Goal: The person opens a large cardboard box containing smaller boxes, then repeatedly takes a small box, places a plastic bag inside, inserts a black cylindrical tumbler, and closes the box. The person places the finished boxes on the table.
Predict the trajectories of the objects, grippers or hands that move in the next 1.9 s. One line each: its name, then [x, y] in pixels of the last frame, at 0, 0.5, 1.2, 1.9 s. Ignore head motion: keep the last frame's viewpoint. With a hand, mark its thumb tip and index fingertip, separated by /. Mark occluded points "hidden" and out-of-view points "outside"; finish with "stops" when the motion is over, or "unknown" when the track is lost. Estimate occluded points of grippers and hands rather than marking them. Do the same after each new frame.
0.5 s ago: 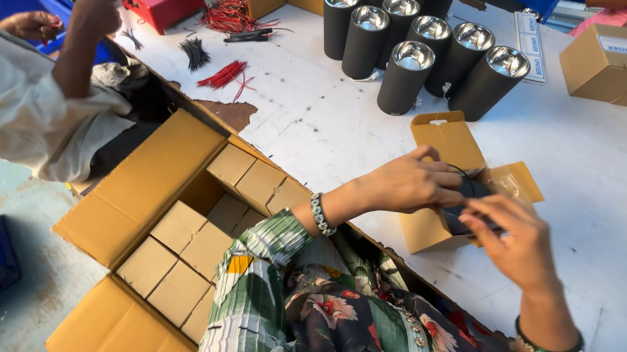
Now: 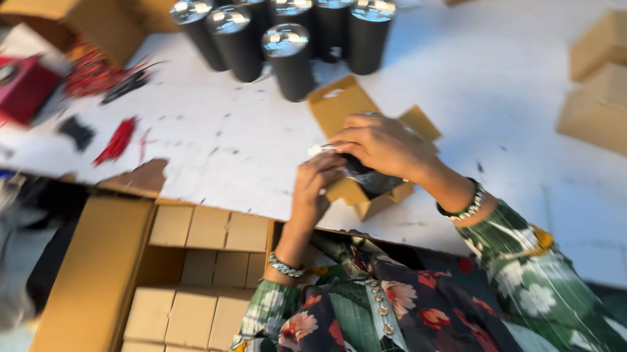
black cylinder with wire and white connector: [368, 172] [370, 180] [368, 162] [372, 160]
left hand: [340, 179]/[341, 173] [352, 203]/[355, 178] [350, 199]/[353, 188] [362, 178]/[360, 167]
right hand: [343, 148]/[334, 139] [351, 168]/[336, 151] [384, 178]/[372, 181] [386, 189]/[379, 184]

